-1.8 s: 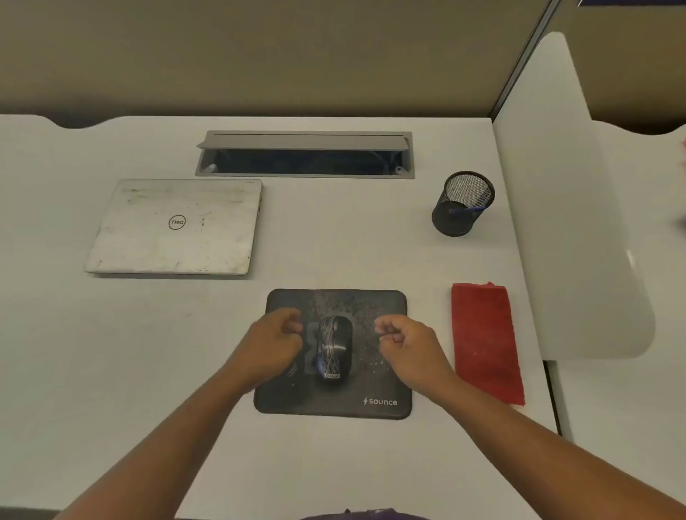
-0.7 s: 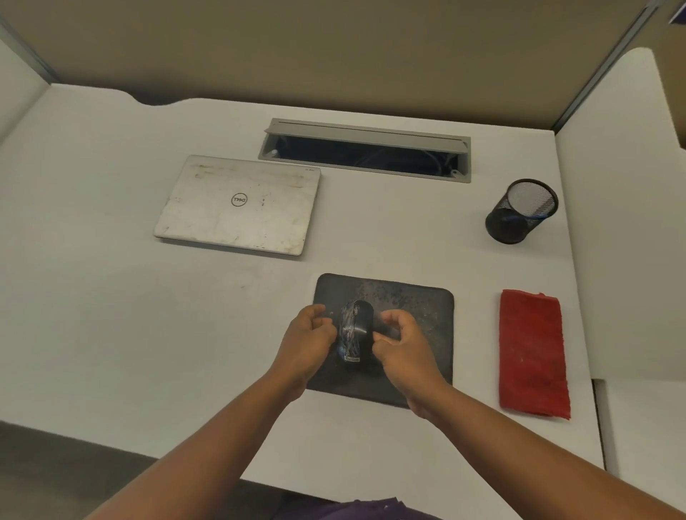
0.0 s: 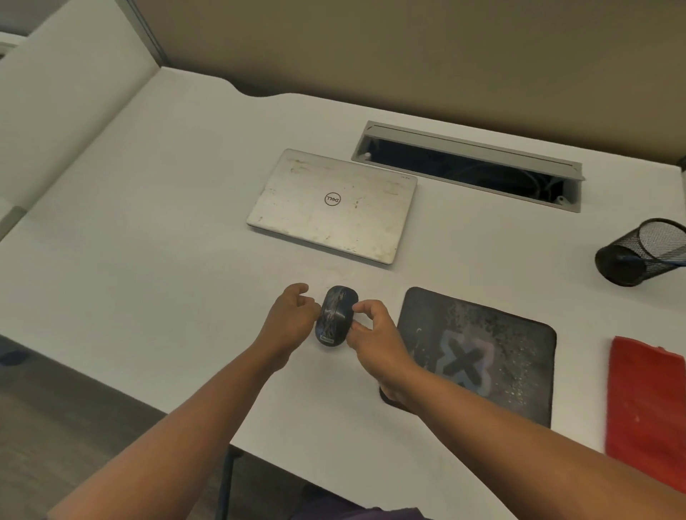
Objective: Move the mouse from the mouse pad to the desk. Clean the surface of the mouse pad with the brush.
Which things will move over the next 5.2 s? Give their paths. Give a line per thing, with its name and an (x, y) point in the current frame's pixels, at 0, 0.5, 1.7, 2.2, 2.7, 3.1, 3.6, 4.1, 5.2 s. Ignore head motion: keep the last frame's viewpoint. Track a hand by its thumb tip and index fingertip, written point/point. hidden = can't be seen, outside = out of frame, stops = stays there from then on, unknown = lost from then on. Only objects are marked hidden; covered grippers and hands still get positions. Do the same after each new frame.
small blue brush: (653, 261) (653, 261) (653, 261) (652, 261) outside (602, 291) (541, 357) (548, 359) (564, 334)
left hand: (315, 310)/(307, 288) (316, 309)/(307, 286) (604, 295)/(594, 261) (663, 253)/(651, 215) (661, 243)/(646, 208) (508, 318)/(506, 291) (470, 394)/(465, 342) (459, 396)/(457, 348) (454, 391)/(454, 327)
right hand: (349, 337)/(348, 311) (350, 342)/(346, 312) (684, 281)/outside (683, 253)/(673, 260) outside (642, 306)/(630, 296) (559, 370)/(553, 357) (569, 367)/(563, 364) (583, 334)/(572, 337)

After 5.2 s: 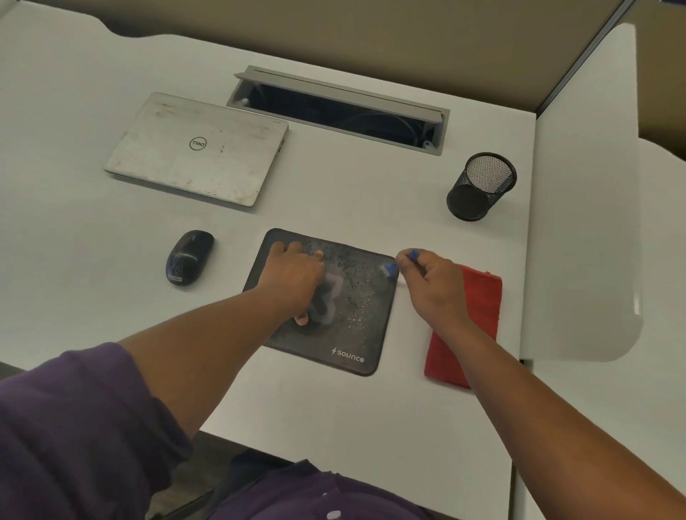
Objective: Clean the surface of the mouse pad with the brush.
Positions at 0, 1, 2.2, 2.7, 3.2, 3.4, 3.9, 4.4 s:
small blue brush: (400, 263) (394, 276) (381, 266) (380, 262) (378, 258) (375, 268) (368, 272) (371, 272)
right hand: (403, 257)/(397, 261) (388, 277)/(386, 276) (378, 259)/(374, 272) (377, 264)/(371, 274) (380, 254)/(373, 257) (375, 261)/(368, 267) stops

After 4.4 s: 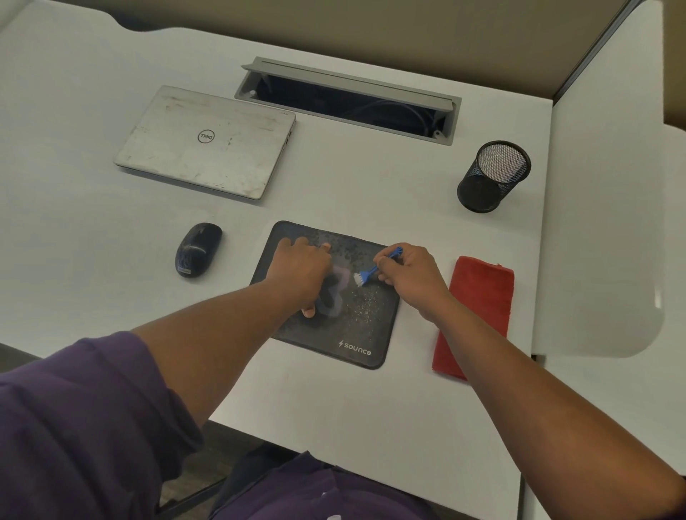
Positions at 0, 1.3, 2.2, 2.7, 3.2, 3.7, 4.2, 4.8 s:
small blue brush: (378, 265) (365, 285) (355, 324) (360, 329) (362, 341) (345, 325) (330, 332) (348, 348)
right hand: (380, 255)/(374, 257) (365, 288)/(356, 288) (356, 318)/(350, 321) (360, 322)/(353, 325) (360, 333)/(355, 340) (347, 325)/(344, 333) (329, 331)/(321, 332) (347, 342)/(345, 353)

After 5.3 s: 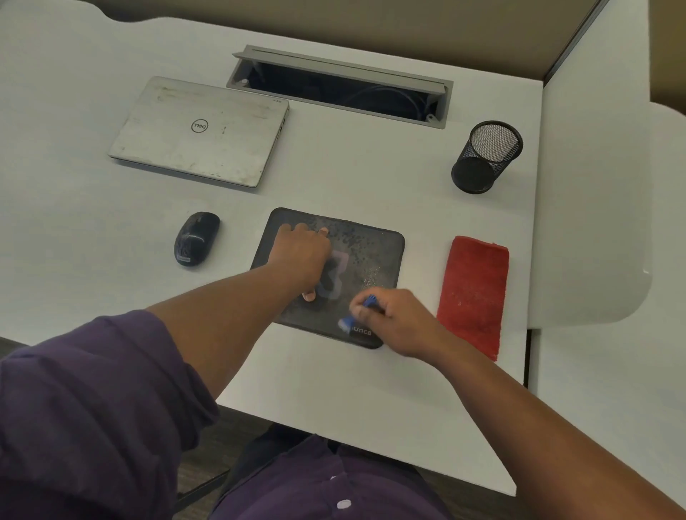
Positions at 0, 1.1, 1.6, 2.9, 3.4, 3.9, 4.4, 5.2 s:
small blue brush: (358, 313) (414, 259) (413, 255) (397, 292) (392, 321) (397, 312) (385, 312) (373, 325)
right hand: (361, 304)/(358, 311) (414, 259)/(405, 266) (410, 258)/(402, 266) (399, 296)/(406, 302) (386, 319)/(381, 325) (394, 306)/(391, 320) (386, 306)/(381, 318) (373, 311)/(382, 330)

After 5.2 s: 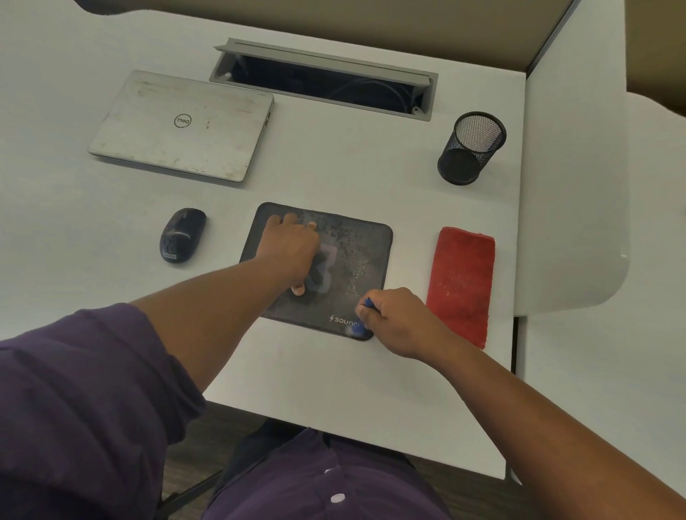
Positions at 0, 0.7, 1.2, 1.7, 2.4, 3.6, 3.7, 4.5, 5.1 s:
small blue brush: (362, 316) (351, 327) (344, 351) (363, 296) (386, 281) (384, 266) (382, 268) (377, 253) (379, 261)
left hand: (297, 292)/(302, 246) (297, 291)/(302, 248) (300, 291)/(301, 253) (303, 269)/(310, 257) (300, 283)/(308, 261) (298, 293)/(301, 252) (297, 292)/(301, 252) (299, 291)/(303, 256) (299, 291)/(301, 257)
right hand: (362, 303)/(371, 321) (350, 320)/(346, 331) (340, 333)/(341, 347) (369, 288)/(365, 305) (382, 279)/(376, 280) (381, 263)/(376, 272) (383, 263)/(377, 273) (377, 251)/(369, 258) (382, 254)/(377, 266)

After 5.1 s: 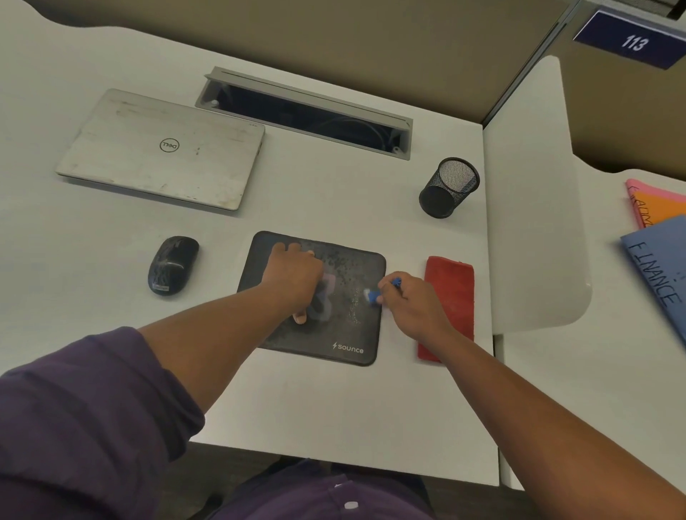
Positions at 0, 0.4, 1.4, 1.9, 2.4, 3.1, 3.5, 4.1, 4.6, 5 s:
small blue brush: (383, 289) (381, 307) (383, 313) (387, 287) (390, 319) (383, 315) (373, 335) (383, 298) (369, 290) (379, 275)
left hand: (301, 321)/(301, 286) (300, 314)/(303, 285) (300, 311)/(303, 282) (300, 307)/(303, 282) (301, 319)/(304, 286) (301, 310)/(305, 284) stops
right hand: (385, 283)/(381, 294) (383, 302)/(377, 311) (395, 310)/(386, 316) (401, 290)/(392, 294) (400, 317)/(391, 316) (384, 327)/(380, 327) (379, 330)/(373, 329) (384, 298)/(379, 297) (372, 286)/(368, 291) (379, 277)/(373, 281)

